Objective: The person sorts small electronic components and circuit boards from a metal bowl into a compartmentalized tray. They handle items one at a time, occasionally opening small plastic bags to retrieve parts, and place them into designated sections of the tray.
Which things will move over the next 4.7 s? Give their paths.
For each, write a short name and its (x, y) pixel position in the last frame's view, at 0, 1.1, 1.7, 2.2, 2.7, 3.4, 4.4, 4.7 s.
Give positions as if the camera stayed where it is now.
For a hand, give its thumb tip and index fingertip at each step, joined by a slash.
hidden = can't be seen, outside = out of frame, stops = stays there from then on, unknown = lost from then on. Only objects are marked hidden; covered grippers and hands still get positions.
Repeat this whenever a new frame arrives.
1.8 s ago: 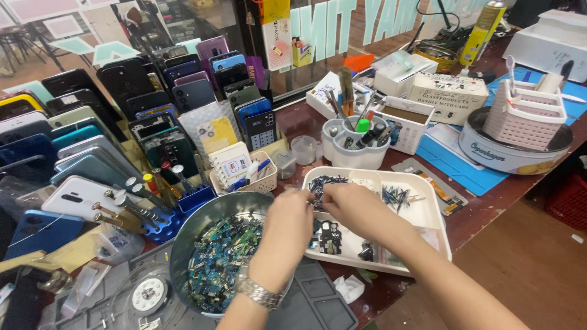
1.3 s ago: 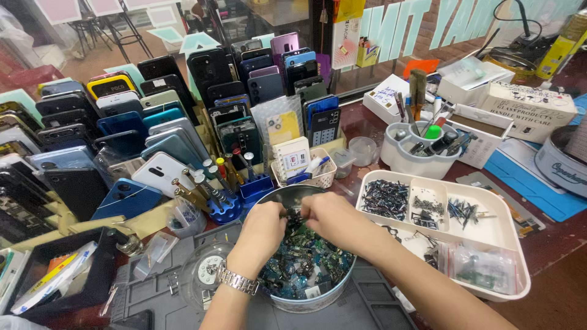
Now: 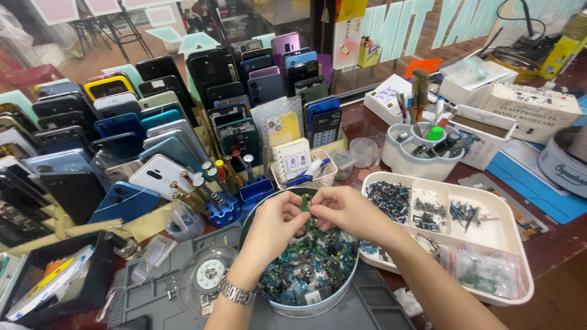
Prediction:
round metal tin of circuit boards: (301, 255) (310, 258) (294, 259) (292, 252) (282, 257) (285, 250) stops
small teal circuit board: hidden hidden hidden hidden hidden hidden (375, 208) (404, 211)
left hand: (309, 214)/(305, 206) (295, 216)/(284, 200) (232, 229)/(233, 220) (227, 223)/(225, 215) (233, 222)/(230, 213) (268, 239)/(264, 228) (378, 219)/(372, 205) (404, 225)/(399, 209)
right hand: (311, 211)/(311, 212) (341, 216)/(347, 208) (335, 209)/(331, 201) (329, 200)/(325, 190) (303, 216)/(304, 198) (271, 228)/(272, 222) (382, 206)/(378, 202) (425, 204)/(415, 192)

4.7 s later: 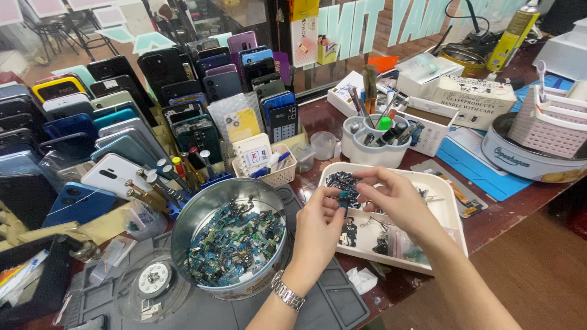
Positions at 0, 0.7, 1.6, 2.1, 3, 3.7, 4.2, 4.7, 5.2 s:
small teal circuit board: (344, 196) (335, 211) hidden hidden hidden hidden hidden hidden hidden
small dark circuit board: hidden hidden hidden hidden (227, 209) (227, 209) (236, 202) (317, 199) hidden
left hand: (343, 210)/(338, 195) (333, 219)/(332, 205) (320, 213)/(324, 197) (323, 219)/(328, 197) (217, 217)/(220, 212) (221, 213)/(222, 203) (231, 208)/(238, 200) (299, 211)/(305, 202) (310, 228)/(319, 198)
right hand: (361, 189)/(355, 179) (345, 210)/(344, 206) (337, 224)/(330, 219) (343, 204)/(333, 205) (247, 217)/(236, 208) (233, 202)/(229, 195) (241, 201)/(236, 194) (323, 198)/(320, 192) (321, 214)/(320, 206)

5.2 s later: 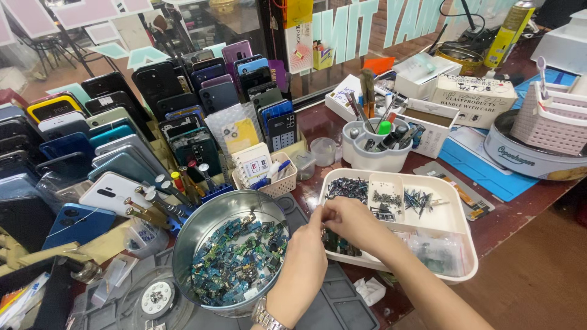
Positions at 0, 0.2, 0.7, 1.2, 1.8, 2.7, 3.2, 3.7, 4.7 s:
small green circuit board with metal connector: hidden hidden hidden hidden (230, 221) (325, 199) (325, 224) hidden hidden
left hand: (314, 239)/(322, 208) (302, 220)/(303, 194) (200, 218)/(204, 210) (192, 216)/(198, 207) (223, 225)/(226, 219) (290, 227)/(294, 219) (318, 255)/(320, 252) (309, 236)/(312, 221) (209, 228)/(217, 220)
right hand: (325, 224)/(324, 215) (314, 203)/(314, 198) (246, 238)/(242, 231) (231, 248)/(218, 231) (234, 216)/(230, 204) (328, 193)/(324, 189) (332, 219)/(329, 215) (315, 205)/(311, 202) (235, 299)/(220, 250)

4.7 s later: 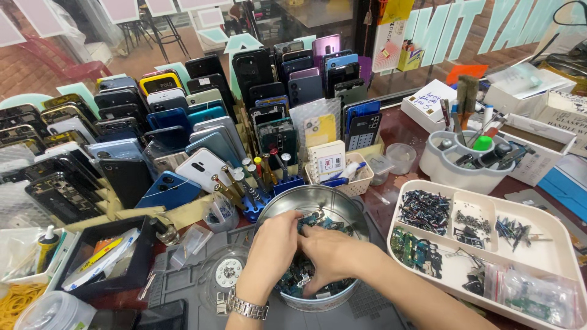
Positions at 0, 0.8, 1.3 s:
left hand: (294, 220)/(299, 214) (288, 207)/(289, 196) (290, 207)/(291, 195)
right hand: (309, 294)/(295, 243) (311, 254)/(303, 221) (315, 260)/(318, 253)

